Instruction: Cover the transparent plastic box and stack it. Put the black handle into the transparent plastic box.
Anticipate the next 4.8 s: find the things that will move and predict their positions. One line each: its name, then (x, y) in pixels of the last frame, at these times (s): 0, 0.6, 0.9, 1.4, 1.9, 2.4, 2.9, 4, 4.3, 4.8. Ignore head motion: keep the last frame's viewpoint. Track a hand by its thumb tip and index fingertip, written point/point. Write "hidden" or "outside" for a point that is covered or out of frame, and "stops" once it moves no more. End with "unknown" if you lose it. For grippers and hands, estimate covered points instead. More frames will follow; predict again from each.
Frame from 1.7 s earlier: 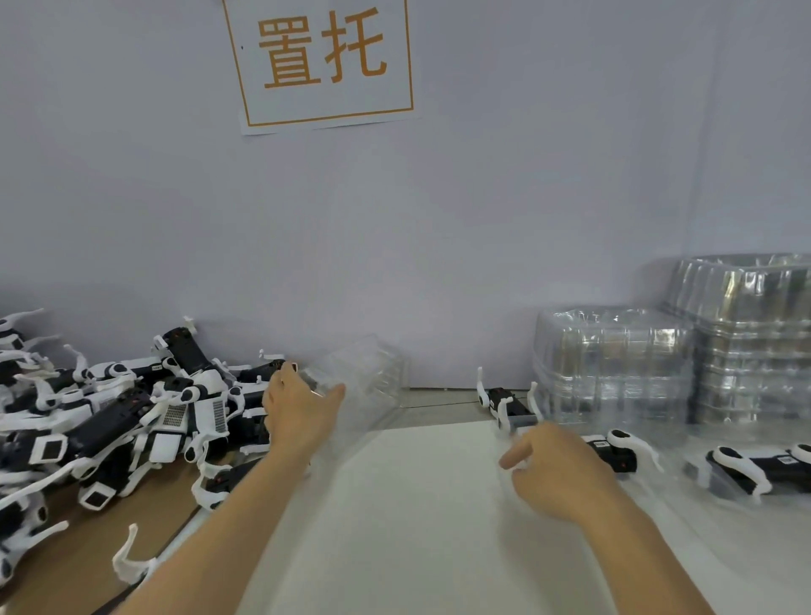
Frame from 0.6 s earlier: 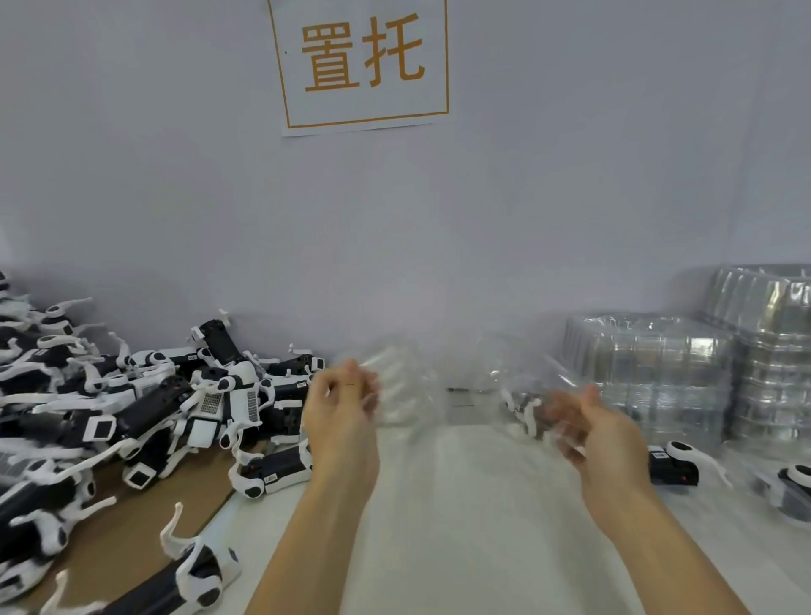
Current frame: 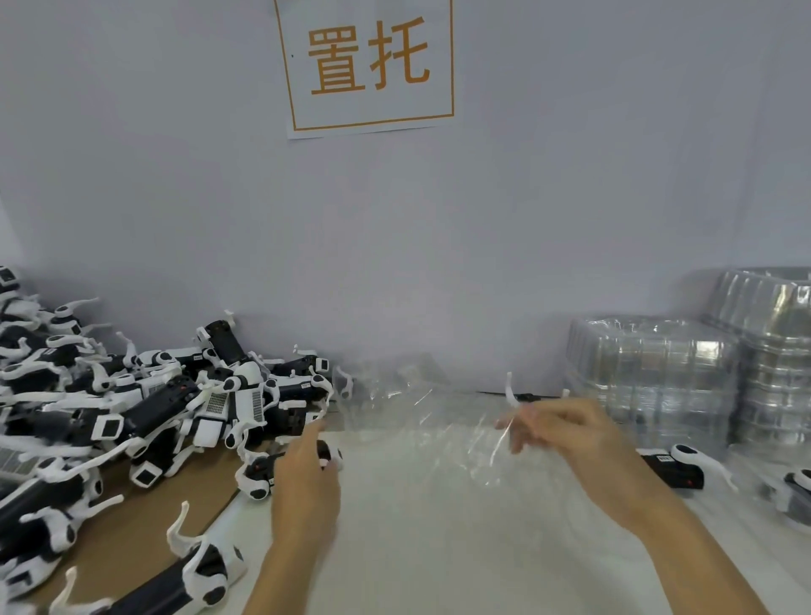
transparent plastic box: (456, 437) (458, 523) (458, 523) (467, 509) (469, 512) (474, 519) (459, 518) (450, 400) (485, 411) (631, 430)
black handle with white legs: (289, 467) (369, 370) (529, 358) (458, 434) (479, 476) (476, 490) (455, 486) (445, 396) (475, 410) (631, 420)
left hand: (327, 458)/(327, 426) (315, 352)/(319, 348) (449, 344)/(456, 343) (396, 464)/(413, 450) (408, 468)/(413, 454) (450, 461)/(457, 449) (435, 461)/(426, 430) (427, 429)/(422, 394) (472, 465)/(457, 382) (480, 440)/(472, 404)
right hand: (507, 412)/(498, 432) (454, 417)/(464, 375) (495, 371)/(544, 359) (460, 455)/(463, 436) (496, 472)/(501, 473) (492, 471)/(482, 453) (432, 467)/(423, 471) (501, 384)/(477, 379) (564, 365)/(544, 382) (689, 397)/(722, 396)

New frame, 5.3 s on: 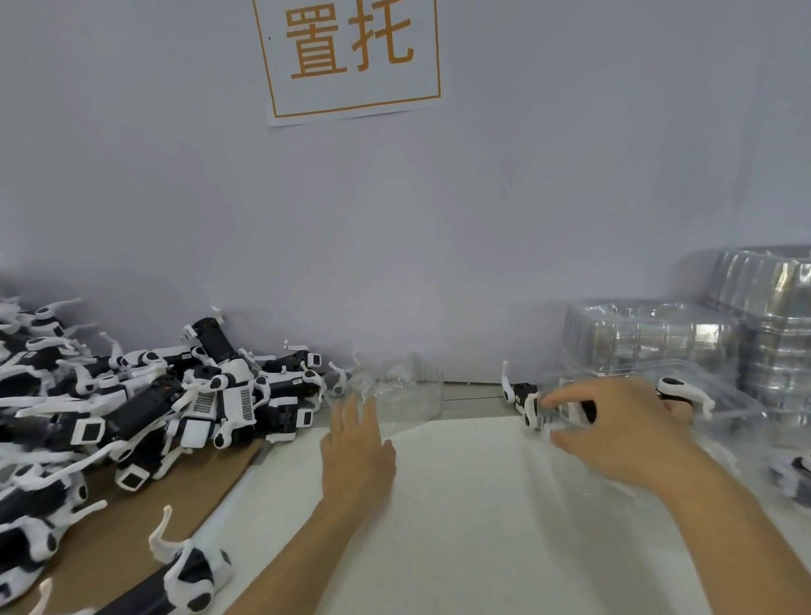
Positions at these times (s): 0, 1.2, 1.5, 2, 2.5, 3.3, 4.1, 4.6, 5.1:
transparent plastic box: (659, 408) (641, 415) stops
transparent plastic box: (390, 391) (493, 310) (403, 450) (429, 530) (429, 530) (429, 530) (429, 530) (443, 518) (418, 534)
black handle with white legs: (640, 403) (626, 416) stops
black handle with white legs: (155, 591) (155, 591) (172, 564) (202, 516) (505, 397) (484, 395) (503, 365) (489, 394) (448, 515)
left hand: (388, 434)/(370, 391) (384, 447)/(393, 464) (279, 451)/(263, 452) (198, 440)/(249, 425) (461, 401)/(491, 389) (486, 481)/(491, 361) (384, 386)/(392, 349) (430, 460)/(428, 456) (415, 438)/(413, 481)
right hand: (539, 429)/(535, 405) (505, 336)/(498, 337) (458, 491)/(444, 455) (431, 441)/(421, 430) (485, 365)/(468, 372) (486, 347)/(489, 352) (497, 380)/(507, 370) (487, 409)/(512, 423) (462, 509)/(426, 483)

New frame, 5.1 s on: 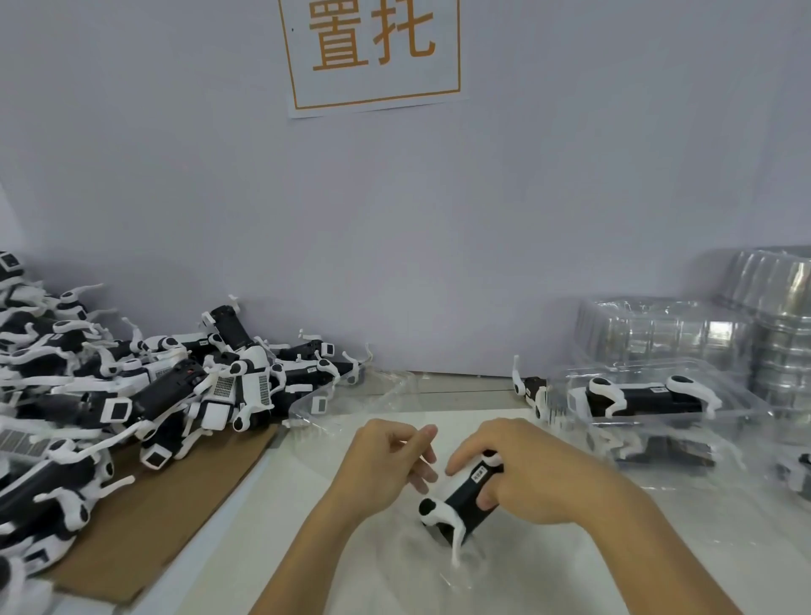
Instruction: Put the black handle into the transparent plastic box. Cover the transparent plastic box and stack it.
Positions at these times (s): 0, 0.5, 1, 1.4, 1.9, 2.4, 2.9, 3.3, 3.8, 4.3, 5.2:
transparent plastic box: (437, 514) (431, 526) (428, 522) (451, 518) (399, 376) (402, 405) (427, 481) (480, 473) (536, 467) (752, 476) (756, 471)
transparent plastic box: (352, 406) (352, 406) (352, 406) (352, 406) (352, 406) (352, 406) (352, 406) (352, 406) (352, 406) (352, 406) (469, 482)
black handle with white legs: (466, 497) (454, 500) (438, 522) (466, 503) (400, 383) (420, 399) (432, 446) (486, 454) (533, 447) (771, 451) (771, 448)
left hand: (431, 425)/(428, 466) (417, 425)/(413, 463) (419, 424)/(417, 457) (522, 511)/(486, 430) (388, 354)/(395, 353) (417, 367)/(422, 365) (457, 496)/(452, 422) (420, 441)/(413, 414) (363, 444)/(352, 407) (346, 434)/(347, 407) (313, 364)/(297, 337)
right hand: (477, 493)/(443, 467) (455, 504)/(440, 465) (410, 502)/(402, 487) (522, 383)/(491, 381) (490, 382)/(476, 363) (475, 373)/(461, 373) (492, 386)/(488, 364) (496, 446)/(505, 450) (443, 462)/(429, 458) (663, 455)/(633, 456) (501, 441)/(483, 448)

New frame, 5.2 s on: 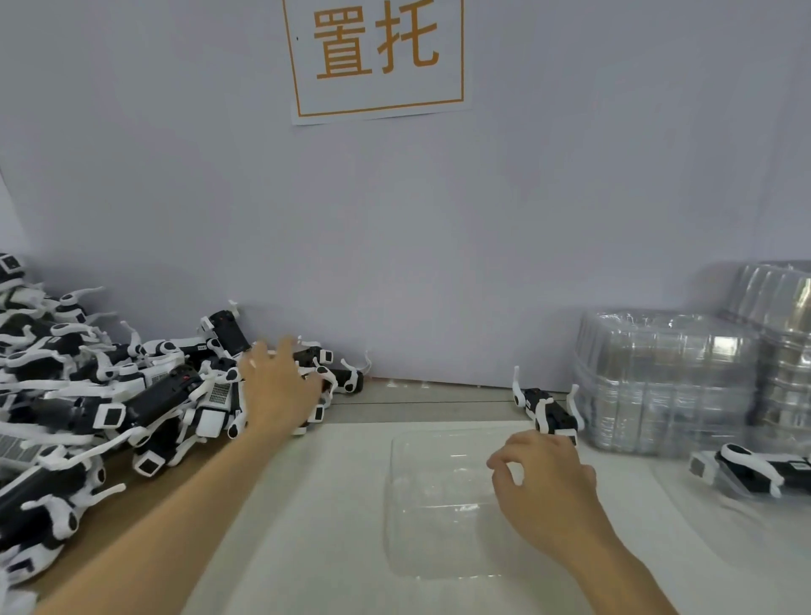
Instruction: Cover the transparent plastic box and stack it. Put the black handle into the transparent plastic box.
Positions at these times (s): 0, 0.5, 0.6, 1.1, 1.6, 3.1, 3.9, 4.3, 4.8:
transparent plastic box: (463, 503) (461, 505) (462, 506) (515, 520) stops
black handle with white legs: (253, 396) (260, 410) (288, 378) (520, 359) (593, 399) (489, 422) (444, 368) (428, 364) (441, 370)
left hand: (309, 373)/(294, 344) (272, 364)/(266, 363) (279, 335)/(272, 338) (532, 340)/(524, 346) (406, 452)/(419, 439) (484, 435)/(475, 371) (418, 400)/(415, 349) (415, 395)/(403, 343) (419, 402)/(413, 348)
right hand: (499, 456)/(480, 462) (496, 462)/(481, 470) (495, 463)/(480, 469) (482, 402)/(509, 339) (560, 377)/(575, 378) (476, 404)/(473, 402) (527, 376)/(525, 355) (500, 455)/(473, 455) (550, 428)/(488, 373)

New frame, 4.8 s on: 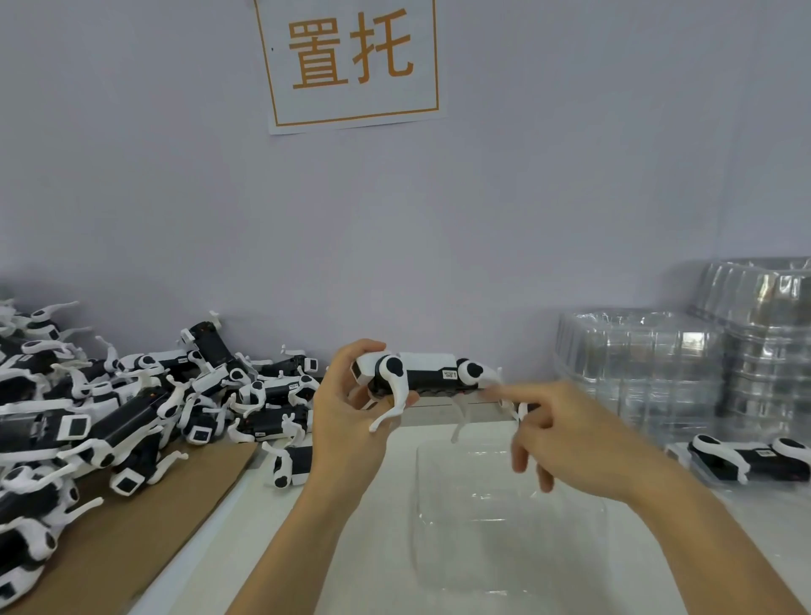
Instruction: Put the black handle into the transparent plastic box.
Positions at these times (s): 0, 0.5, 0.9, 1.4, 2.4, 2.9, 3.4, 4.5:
transparent plastic box: (504, 520) (504, 520) (504, 520) (504, 520) (504, 520) (504, 520) (504, 520) (486, 539)
black handle with white legs: (422, 374) (425, 379) (418, 377) (447, 396) (465, 387) stops
black handle with white legs: (293, 464) (293, 464) (293, 464) (293, 464) (324, 432) (474, 350) (443, 408) (483, 422)
left hand: (403, 406)/(394, 354) (413, 407)/(400, 358) (399, 404)/(389, 357) (427, 395)/(395, 348) (292, 440)/(304, 439) (444, 390)/(457, 381) (448, 398)/(434, 370) (427, 474)/(429, 448)
right hand: (529, 427)/(468, 376) (517, 407)/(467, 337) (574, 394)/(569, 316) (477, 413)/(484, 396) (466, 411)/(442, 411) (466, 369)/(468, 360) (488, 376)/(456, 343) (491, 431)/(472, 406)

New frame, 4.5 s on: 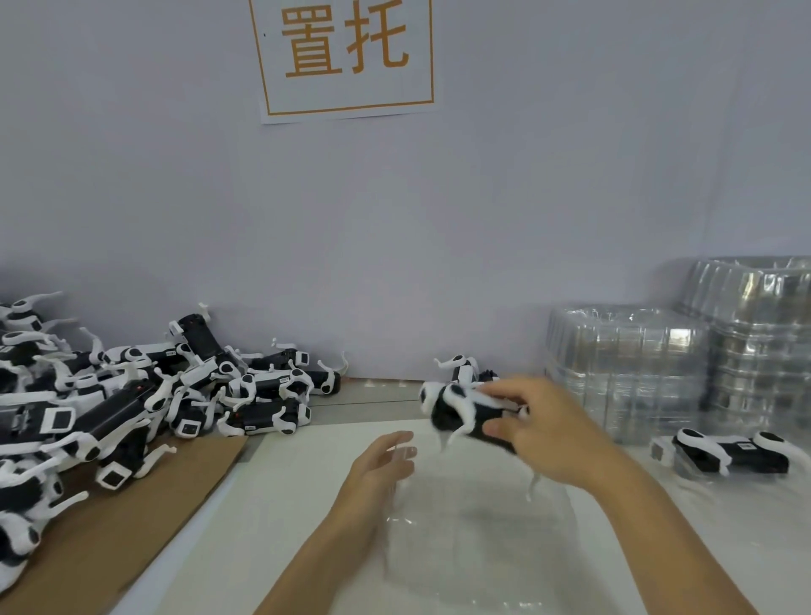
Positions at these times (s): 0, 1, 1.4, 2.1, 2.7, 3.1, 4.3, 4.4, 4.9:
transparent plastic box: (475, 530) (451, 514) (449, 513) (458, 510) (395, 387) (375, 391) (442, 510) (451, 505) (565, 466)
black handle with white legs: (475, 415) (438, 488) (451, 484) (466, 481) (401, 387) (384, 384) (442, 485) (448, 478) (558, 450)
left hand: (418, 467)/(420, 441) (390, 466)/(391, 445) (389, 464)/(391, 444) (490, 543)/(474, 452) (396, 374)/(406, 375) (341, 368)/(385, 382) (439, 437)/(439, 435) (392, 429)/(377, 425) (362, 434)/(374, 430)
right hand: (482, 424)/(463, 399) (413, 472)/(404, 479) (474, 464)/(457, 452) (507, 415)/(488, 408) (473, 392)/(462, 381) (402, 426)/(395, 410) (438, 436)/(427, 419) (455, 445)/(444, 420) (438, 452)/(425, 433)

